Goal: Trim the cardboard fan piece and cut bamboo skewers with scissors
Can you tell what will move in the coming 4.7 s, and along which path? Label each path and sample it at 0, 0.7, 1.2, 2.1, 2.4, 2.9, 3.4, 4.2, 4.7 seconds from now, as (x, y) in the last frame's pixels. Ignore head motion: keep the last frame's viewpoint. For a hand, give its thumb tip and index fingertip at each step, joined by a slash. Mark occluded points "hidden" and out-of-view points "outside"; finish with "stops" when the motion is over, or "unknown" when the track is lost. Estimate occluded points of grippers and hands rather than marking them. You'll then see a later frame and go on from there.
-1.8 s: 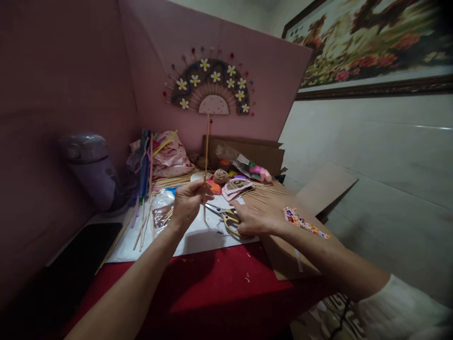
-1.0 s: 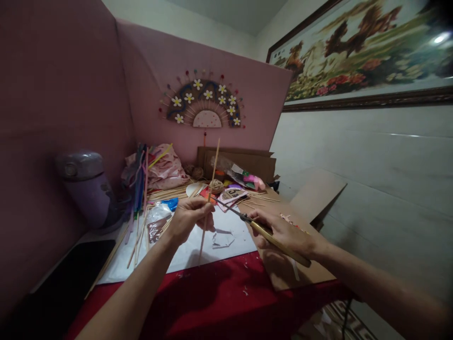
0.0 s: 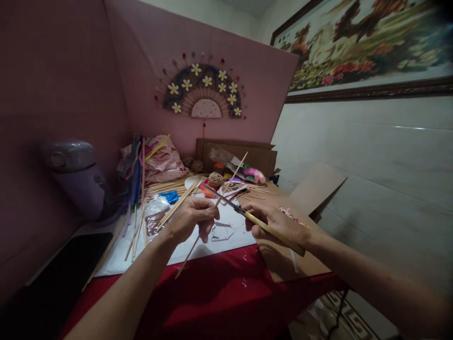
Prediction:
gold-handled scissors: (251, 217) (250, 219) (250, 220) (247, 220) (248, 221) (249, 221) (248, 223) (220, 215) (228, 217)
long bamboo skewer: (213, 212) (214, 212) (216, 212) (214, 203) (215, 201) (217, 205) (217, 206) (203, 191) (217, 200)
left hand: (219, 211)/(218, 219) (221, 212)/(218, 221) (223, 215)/(220, 224) (220, 202)/(215, 214) (218, 204)/(213, 214) (221, 204)/(215, 215) (222, 206)/(216, 217) (209, 190)/(205, 202) (216, 203)/(209, 212)
right hand: (246, 232)/(242, 221) (245, 234)/(240, 221) (245, 236)/(241, 225) (234, 233)/(237, 219) (236, 232)/(241, 224) (240, 234)/(239, 222) (236, 235)/(243, 227) (224, 215)/(224, 214) (227, 198)/(222, 196)

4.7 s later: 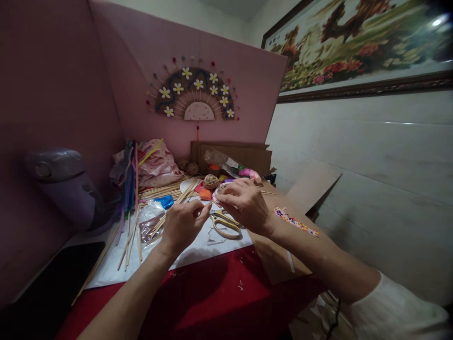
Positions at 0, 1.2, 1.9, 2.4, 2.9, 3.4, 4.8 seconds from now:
long bamboo skewer: (210, 203) (212, 208) (191, 212) (186, 212) (163, 194) hidden hidden
short bamboo stick: hidden hidden (193, 202) (182, 207) hidden hidden hidden
long bamboo skewer: hidden hidden hidden hidden hidden (139, 216) (204, 178)
left hand: (210, 206)/(203, 216) (210, 209)/(202, 223) (201, 197)/(200, 198) (187, 190)/(185, 188) (168, 193)/(168, 195) (156, 194)/(151, 202) (209, 200)/(210, 208)
right hand: (219, 201)/(215, 200) (216, 205)/(218, 208) (246, 186)/(241, 185) (253, 172)/(247, 167) (261, 180)/(257, 176) (261, 182)/(255, 180) (208, 196)/(208, 199)

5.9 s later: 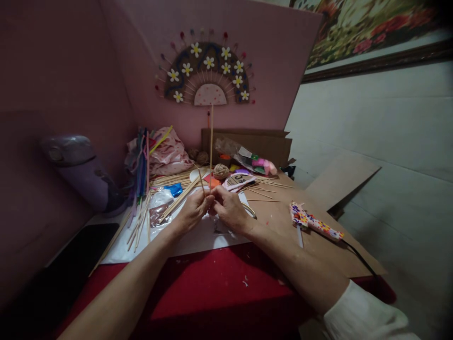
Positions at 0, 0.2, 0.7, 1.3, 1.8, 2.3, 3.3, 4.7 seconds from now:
gold-handled scissors: (248, 211) (248, 211) (248, 211) (248, 211) (248, 211) (248, 211) (248, 211) (257, 201)
short bamboo stick: (202, 183) (202, 184) (205, 195) (208, 198) (204, 196) (204, 196) hidden hidden
long bamboo skewer: (212, 161) (210, 161) (203, 163) (210, 163) (205, 164) (204, 164) (202, 165) (211, 179)
left hand: (216, 196)/(216, 203) (217, 199)/(216, 204) (210, 194)/(212, 198) (213, 196)/(212, 201) (210, 183)/(212, 187) (211, 184)/(210, 193) (210, 186)/(211, 190) (215, 189)/(213, 199)
right hand: (210, 200)/(210, 201) (210, 204)/(210, 206) (207, 207)/(208, 211) (208, 212)/(205, 215) (206, 212)/(206, 216) (207, 213)/(206, 215) (231, 207)/(231, 208) (242, 214)/(245, 200)

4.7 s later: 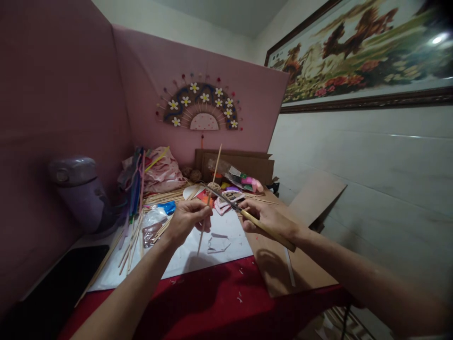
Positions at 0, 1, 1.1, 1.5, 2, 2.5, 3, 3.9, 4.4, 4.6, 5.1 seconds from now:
gold-handled scissors: (249, 217) (245, 225) (245, 225) (243, 226) (243, 228) (242, 230) (242, 231) (243, 233) (242, 231) (242, 232) (242, 228)
long bamboo skewer: (210, 198) (211, 209) (210, 209) (211, 212) (211, 212) (210, 212) (209, 215) (211, 216) (212, 211) (211, 213) (206, 209)
left hand: (213, 207)/(211, 216) (212, 212)/(209, 225) (212, 213)/(209, 225) (212, 214)/(209, 226) (213, 213)/(211, 224) (212, 215)/(208, 225) (211, 219)/(205, 227) (216, 217)/(210, 226) (215, 212)/(211, 223) (214, 214)/(209, 224) (209, 208)/(204, 217)
right hand: (238, 229)/(239, 217) (236, 236)/(237, 227) (236, 236)/(236, 227) (234, 236)/(236, 228) (230, 238)/(235, 231) (230, 242)/(234, 229) (229, 246)/(236, 232) (231, 244)/(238, 233) (228, 238)/(234, 229) (229, 241)/(235, 231) (230, 238)/(236, 229)

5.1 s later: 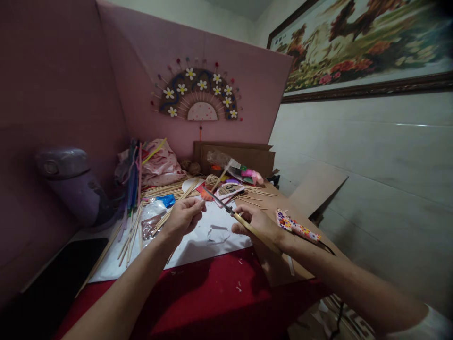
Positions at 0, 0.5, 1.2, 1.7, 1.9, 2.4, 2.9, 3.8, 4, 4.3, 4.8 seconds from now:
gold-handled scissors: (241, 220) (220, 217) stops
short bamboo stick: hidden hidden hidden hidden hidden hidden (188, 217) (194, 207) stops
long bamboo skewer: (204, 201) (197, 195) (209, 201) (208, 203) (208, 202) (208, 203) (190, 207) stops
left hand: (207, 200)/(202, 209) (202, 195)/(198, 205) (209, 206)/(205, 218) (207, 206)/(202, 218) (208, 205)/(201, 218) (206, 208)/(201, 221) (198, 193)/(199, 201) (200, 197)/(197, 199) stops
right hand: (228, 230)/(235, 221) (224, 222)/(220, 214) (217, 197)/(212, 195) (218, 200)/(218, 203) (217, 200)/(216, 203) (215, 202)/(218, 207) (240, 188)/(238, 189) (239, 195)/(239, 200) (248, 193)/(252, 200) (210, 219)/(214, 224) (195, 222)/(196, 225)

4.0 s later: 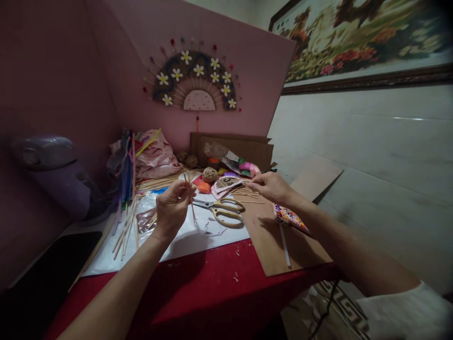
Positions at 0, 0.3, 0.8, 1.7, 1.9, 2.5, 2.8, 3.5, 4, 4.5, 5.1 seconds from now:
short bamboo stick: (191, 199) (192, 200) (192, 199) (189, 198) (191, 198) (192, 197) (191, 197) (193, 197) (192, 196) (192, 195) (197, 192)
long bamboo skewer: hidden hidden hidden hidden hidden hidden hidden hidden hidden (171, 175) (190, 166)
left hand: (197, 189)/(193, 189) (197, 190)/(193, 191) (197, 192)/(194, 191) (193, 191)/(194, 197) (192, 192)/(193, 198) (153, 192)/(155, 192) (129, 207)/(131, 204) (130, 204)/(129, 203) (167, 204)/(165, 209) (167, 190)/(167, 193) (197, 208)/(190, 206)
right hand: (246, 185)/(250, 192) (207, 212)/(211, 216) (192, 215)/(193, 218) (189, 213)/(188, 218) (189, 211)/(190, 217) (190, 211)/(191, 218) (190, 211)/(192, 218) (190, 211)/(191, 219) (190, 211)/(192, 219) (190, 211)/(192, 217) (192, 209)/(195, 217)

